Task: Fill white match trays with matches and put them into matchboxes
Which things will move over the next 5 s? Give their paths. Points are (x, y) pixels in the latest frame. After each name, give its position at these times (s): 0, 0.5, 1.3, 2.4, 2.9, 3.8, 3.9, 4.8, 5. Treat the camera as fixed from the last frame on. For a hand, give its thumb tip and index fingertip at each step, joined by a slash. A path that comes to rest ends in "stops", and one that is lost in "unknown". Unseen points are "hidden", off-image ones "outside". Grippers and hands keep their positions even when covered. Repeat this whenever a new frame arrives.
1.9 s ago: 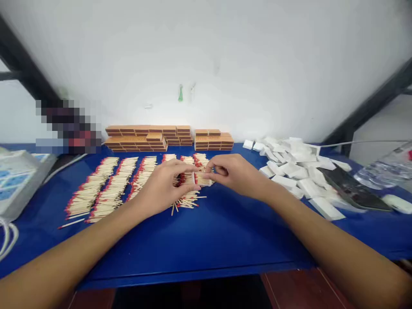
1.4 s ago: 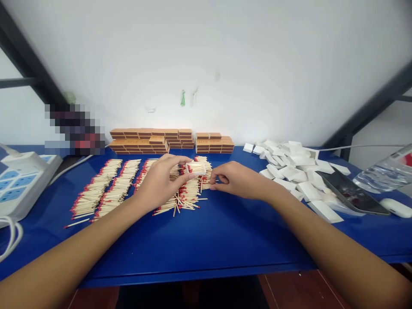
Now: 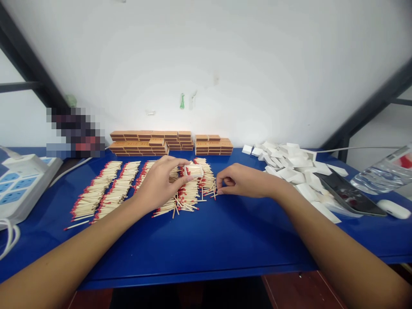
white match tray: (194, 172) (195, 171) (195, 171) (200, 178) (197, 172) stops
small bunch of red-tipped matches: hidden hidden (209, 196) (201, 174) hidden hidden hidden hidden hidden
left hand: (194, 176)/(191, 165) (194, 176)/(191, 164) (194, 177)/(192, 165) (200, 188)/(200, 172) (196, 179)/(193, 165) stops
right hand: (220, 192)/(224, 194) (220, 199)/(221, 196) (217, 199)/(221, 200) (205, 177)/(209, 178) (217, 184)/(228, 186) (222, 183)/(221, 183) (224, 185)/(224, 186) (222, 194)/(226, 192) (222, 189)/(227, 190)

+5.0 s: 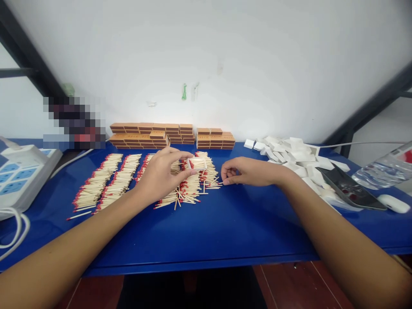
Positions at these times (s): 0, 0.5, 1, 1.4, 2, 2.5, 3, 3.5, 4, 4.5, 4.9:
small bunch of red-tipped matches: hidden (208, 189) (211, 187) (200, 172) hidden hidden hidden hidden hidden hidden hidden
small bunch of red-tipped matches: hidden hidden hidden hidden hidden hidden (214, 187) (212, 189) (210, 185) (202, 173) hidden
left hand: (196, 171)/(194, 158) (196, 171)/(193, 158) (196, 173)/(193, 160) (200, 180)/(198, 165) (198, 175)/(196, 159) (197, 172)/(194, 159) (197, 172)/(194, 159) (197, 174)/(194, 160) (197, 175)/(194, 161) (201, 180)/(199, 165) (196, 175)/(195, 160)
right hand: (222, 184)/(227, 184) (213, 193)/(217, 193) (213, 191)/(219, 192) (205, 173)/(209, 175) (210, 168)/(216, 171) (222, 188)/(226, 189) (226, 183)/(228, 187) (220, 190)/(223, 189) (218, 183)/(221, 185) (210, 173)/(213, 176) (215, 186)/(219, 189)

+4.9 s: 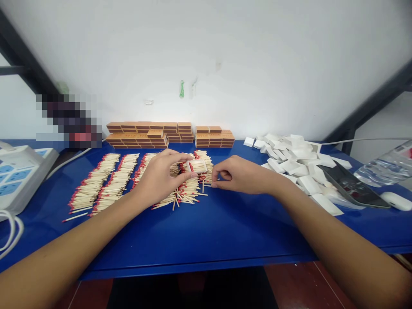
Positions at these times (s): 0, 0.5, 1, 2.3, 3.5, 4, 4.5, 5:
left hand: (195, 174)/(193, 159) (195, 174)/(194, 160) (195, 176)/(194, 160) (201, 181)/(201, 167) (195, 169)/(189, 157) (196, 170)/(190, 157) (195, 172)/(190, 158) (196, 173)/(191, 159)
right hand: (215, 185)/(219, 188) (211, 185)/(211, 187) (214, 185)/(214, 189) (205, 174)/(205, 173) (215, 174)/(212, 174) (214, 181)/(218, 182) stops

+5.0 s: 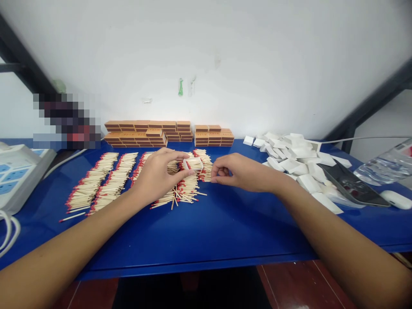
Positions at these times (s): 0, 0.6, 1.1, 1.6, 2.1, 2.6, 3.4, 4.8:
white match tray: (194, 164) (200, 172) (196, 165) (196, 165) (197, 166) (197, 166) (197, 166) (201, 172)
left hand: (195, 173)/(190, 159) (202, 180)/(200, 165) (196, 172)/(193, 158) (195, 173)/(192, 159) (196, 174)/(193, 159) (195, 174)/(193, 159) (195, 173)/(192, 160) (201, 180)/(198, 165)
right hand: (214, 181)/(217, 183) (209, 167)/(210, 169) (217, 173)/(223, 177) (219, 185)/(222, 188) (217, 180)/(218, 183) (218, 181)/(220, 185) (216, 185)/(218, 188) (206, 169)/(208, 170)

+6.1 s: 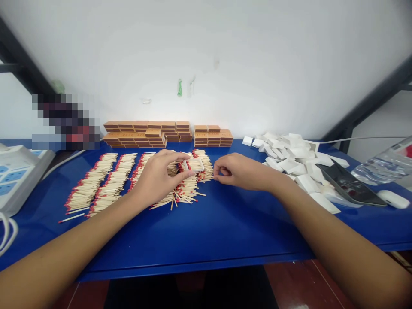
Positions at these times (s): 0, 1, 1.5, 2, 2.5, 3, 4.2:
left hand: (195, 173)/(191, 159) (194, 173)/(191, 159) (196, 175)/(192, 161) (200, 180)/(198, 164) (197, 175)/(193, 160) (195, 172)/(192, 158) (198, 178)/(195, 163)
right hand: (221, 179)/(222, 182) (215, 171)/(218, 175) (214, 164)/(216, 166) (208, 166)/(209, 167) (210, 164)/(212, 167) (217, 183)/(217, 187) (214, 166)/(216, 169)

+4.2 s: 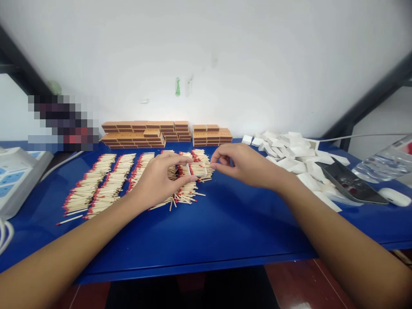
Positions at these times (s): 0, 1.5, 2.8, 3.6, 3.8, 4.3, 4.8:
white match tray: (198, 170) (194, 161) (193, 163) (198, 170) (199, 171) (199, 171) (195, 164)
left hand: (198, 178)/(195, 163) (194, 169)/(190, 154) (194, 170)/(189, 155) (199, 178)/(197, 162) (199, 179)/(197, 163) (199, 179)/(198, 162) (196, 171)/(192, 156)
right hand: (214, 166)/(216, 169) (203, 182)/(211, 185) (214, 176)/(218, 179) (204, 171)/(207, 174) (203, 174)/(208, 177) (203, 174)/(207, 176) (207, 159)/(206, 161)

